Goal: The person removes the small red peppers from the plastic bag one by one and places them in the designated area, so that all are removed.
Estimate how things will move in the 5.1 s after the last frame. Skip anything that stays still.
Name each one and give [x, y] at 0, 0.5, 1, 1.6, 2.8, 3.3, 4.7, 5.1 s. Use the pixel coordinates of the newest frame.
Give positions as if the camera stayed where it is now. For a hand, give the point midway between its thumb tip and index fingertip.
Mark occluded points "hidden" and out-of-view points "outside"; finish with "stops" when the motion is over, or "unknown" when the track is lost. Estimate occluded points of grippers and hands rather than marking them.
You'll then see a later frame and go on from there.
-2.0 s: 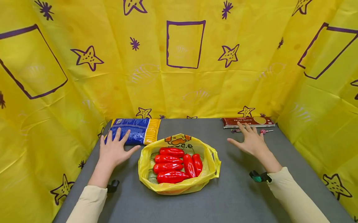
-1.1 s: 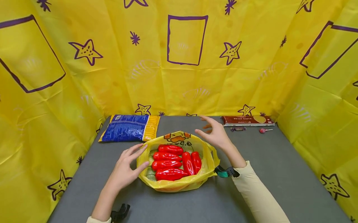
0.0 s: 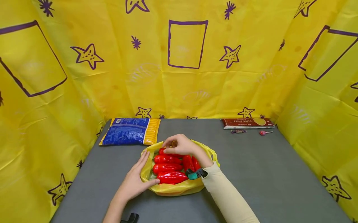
small red pepper: [169, 154] [169, 154] [168, 152] [169, 152] [176, 147] [180, 145] [214, 146] [213, 147]
right hand: [161, 151] [163, 151] [162, 152] [161, 153] [163, 146] [169, 140] [211, 140] [211, 142]

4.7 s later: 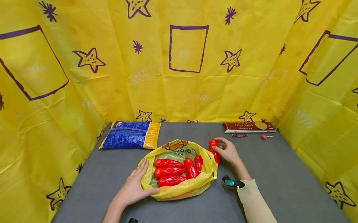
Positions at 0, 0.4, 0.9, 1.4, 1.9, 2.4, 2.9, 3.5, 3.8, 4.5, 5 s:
right hand: [212, 144] [212, 145] [212, 144] [212, 144] [214, 141] [212, 133] [191, 135] [170, 141] [161, 145] [158, 159] [156, 164]

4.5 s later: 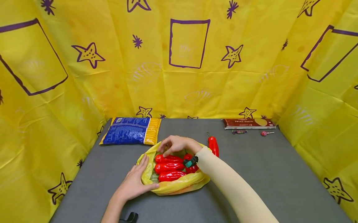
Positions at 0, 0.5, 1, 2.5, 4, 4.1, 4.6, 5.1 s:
small red pepper: [168, 159] [168, 160] [169, 159] [180, 153] [203, 152] [206, 151] [216, 147] [227, 146]
right hand: [158, 156] [156, 160] [157, 160] [167, 149] [195, 143] [198, 142] [211, 137] [224, 135]

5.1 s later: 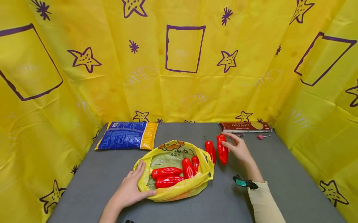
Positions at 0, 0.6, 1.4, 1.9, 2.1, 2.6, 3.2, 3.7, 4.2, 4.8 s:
small red pepper: [223, 149] [229, 152] stops
right hand: [221, 138] [227, 143] [226, 143] [226, 143] [229, 140] [228, 131] [203, 141] [177, 142] [161, 146] [153, 165]

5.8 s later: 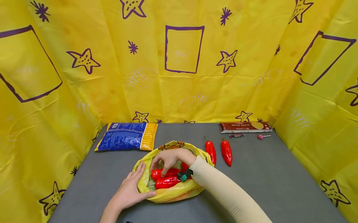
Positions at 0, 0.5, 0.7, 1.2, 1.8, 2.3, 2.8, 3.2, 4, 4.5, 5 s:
small red pepper: [167, 174] [167, 172] [167, 171] [172, 166] [181, 163] [192, 168] [201, 169] [206, 170] [224, 155] [240, 152] [245, 153]
right hand: [153, 176] [153, 173] [154, 172] [159, 166] [168, 159] [181, 162] [190, 161] [197, 162] [218, 146] [238, 142] [243, 144]

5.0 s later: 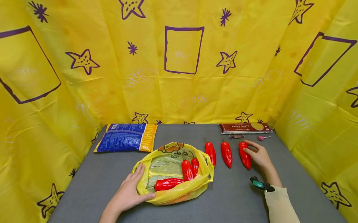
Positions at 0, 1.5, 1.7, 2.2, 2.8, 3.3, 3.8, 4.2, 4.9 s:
right hand: [243, 145] [245, 143] [245, 139] [236, 135] [216, 141] [201, 141] [187, 142] [177, 141] [158, 147]

